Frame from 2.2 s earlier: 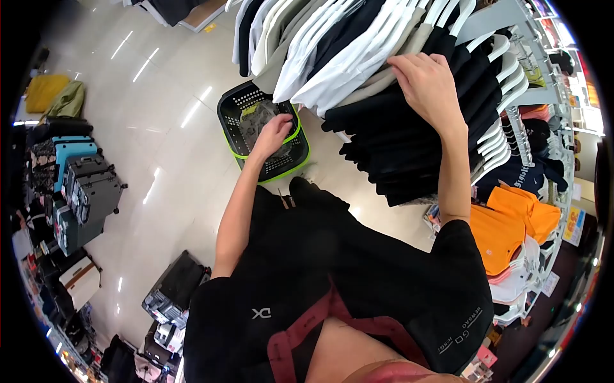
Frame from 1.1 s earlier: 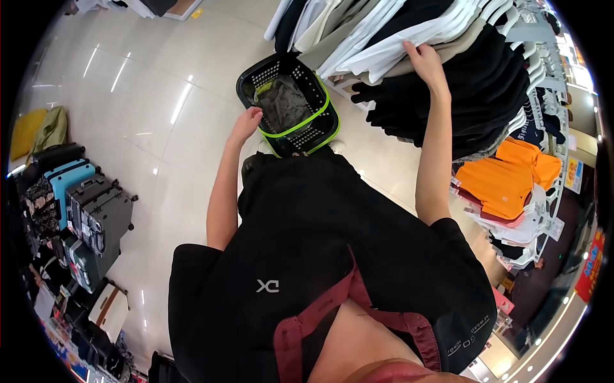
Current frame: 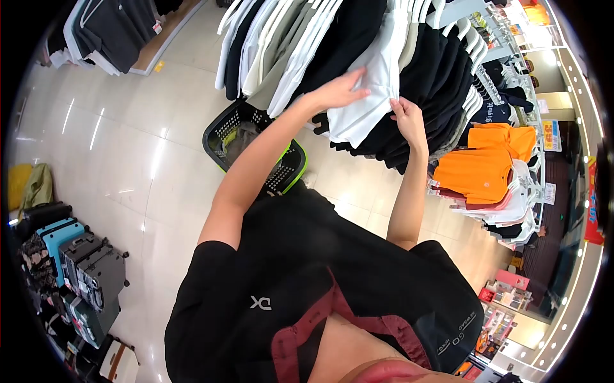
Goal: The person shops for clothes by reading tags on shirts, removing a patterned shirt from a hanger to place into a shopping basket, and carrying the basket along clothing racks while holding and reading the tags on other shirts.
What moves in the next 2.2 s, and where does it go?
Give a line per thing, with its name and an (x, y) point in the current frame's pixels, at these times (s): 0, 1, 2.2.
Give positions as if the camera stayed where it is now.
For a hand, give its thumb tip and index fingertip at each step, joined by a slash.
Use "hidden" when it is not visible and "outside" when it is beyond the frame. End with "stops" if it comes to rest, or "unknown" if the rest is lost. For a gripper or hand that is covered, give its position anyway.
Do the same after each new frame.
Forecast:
white printed T-shirt on a white hanger: (369, 86) (365, 77) (378, 50)
left hand: (363, 90)/(359, 72) (317, 35)/(309, 22) (374, 61)/(372, 43)
right hand: (393, 99)/(392, 107) (407, 101)/(406, 109) (395, 36)/(402, 26)

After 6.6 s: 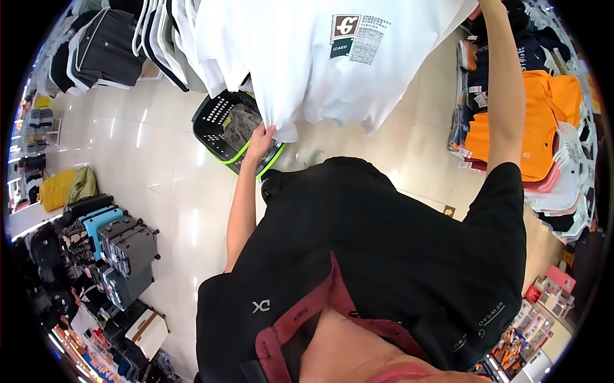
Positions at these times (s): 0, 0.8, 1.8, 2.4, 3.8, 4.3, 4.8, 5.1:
white printed T-shirt on a white hanger: (341, 57) (315, 66) (335, 68) (335, 68) (304, 68) stops
left hand: (276, 127)/(277, 125) outside (344, 11)/(355, 16) (361, 77)/(343, 11) (282, 61)/(333, 46) (275, 64)/(329, 49) (276, 65)/(332, 51) (281, 65)/(334, 53)
right hand: outside outside outside (393, 7)/outside outside unknown

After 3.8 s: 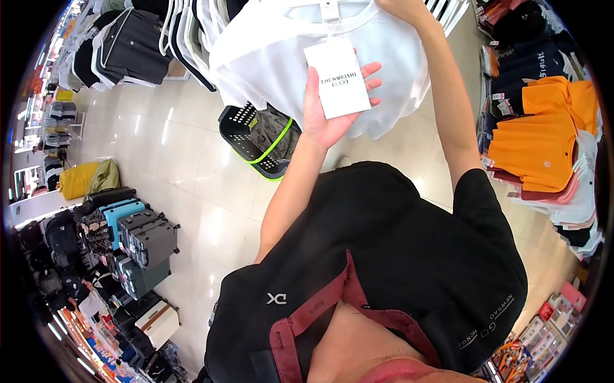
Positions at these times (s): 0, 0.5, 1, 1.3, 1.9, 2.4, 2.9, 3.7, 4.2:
white printed T-shirt on a white hanger: (326, 72) (327, 72) (327, 72) (326, 72) (328, 73) (329, 74) (330, 74) (334, 75) (340, 76)
left hand: (305, 65)/(353, 51) (299, 68)/(350, 54) (300, 68)/(353, 56) (305, 69)/(355, 58) (310, 71)/(358, 60) (311, 71)/(359, 62) (315, 72)/(359, 63) (319, 74)/(359, 67) (279, 66)/(277, 51)

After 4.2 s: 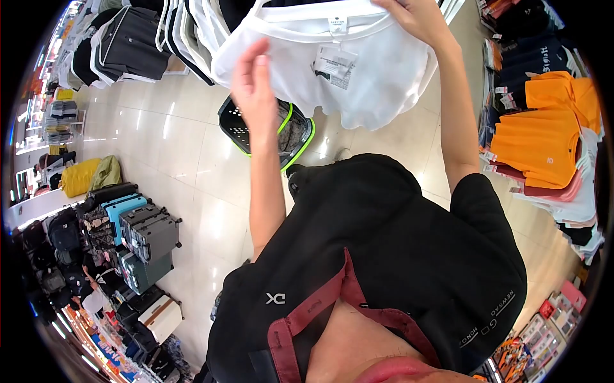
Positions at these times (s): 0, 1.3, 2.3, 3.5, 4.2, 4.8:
white printed T-shirt on a white hanger: (331, 65) (295, 74) (273, 82) (340, 60) (319, 72) (334, 73)
left hand: (266, 56)/(265, 42) (119, 123)/(126, 127) (86, 150)/(91, 139) outside (210, 4)/(211, 18) outside/(229, 3)
right hand: (378, 0)/outside (370, 112)/(364, 96) (344, 134)/(342, 121) (340, 90)/(330, 93) (366, 56)/(342, 70) (377, 49)/(357, 39)

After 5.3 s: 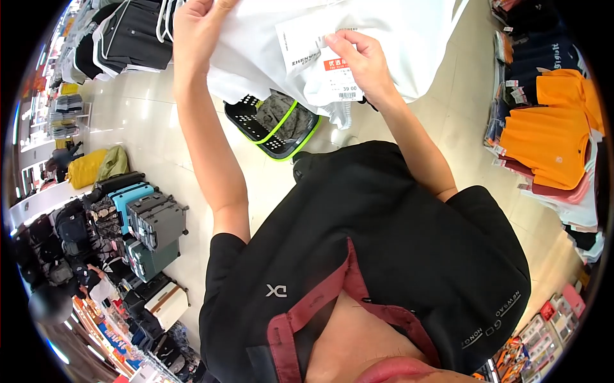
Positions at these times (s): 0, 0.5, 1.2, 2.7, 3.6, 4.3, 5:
white printed T-shirt on a white hanger: (321, 53) (324, 55) (327, 32) (345, 20) (329, 62) (300, 55) (262, 91)
left hand: outside (276, 3)/(287, 9) outside outside (262, 39)/(256, 36) (209, 53)/(203, 51) (201, 94)/(196, 91)
right hand: (326, 38)/(319, 50) (323, 14)/(314, 27) outside outside (300, 52)/(298, 44) (345, 4)/outside (288, 53)/(281, 47)

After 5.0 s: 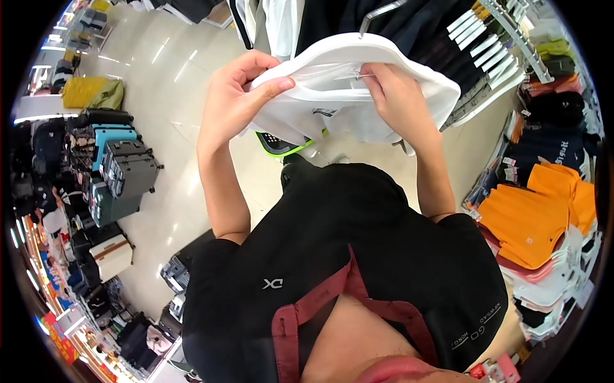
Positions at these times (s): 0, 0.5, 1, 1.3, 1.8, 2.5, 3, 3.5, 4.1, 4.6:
white printed T-shirt on a white hanger: (341, 105) (312, 112) (288, 107) (257, 82) (144, 28) (144, 14) (121, 43) (133, 34) (117, 58) (119, 54)
left hand: (292, 80)/(283, 73) (271, 96)/(262, 89) (250, 78)/(250, 70) (240, 45)/(244, 43) (166, 39)/(169, 22) (153, 19)/(167, 2) outside outside outside outside
right hand: (371, 81)/(367, 72) (365, 118)/(357, 96) (376, 170)/(362, 141) (320, 111)/(317, 104) outside unknown

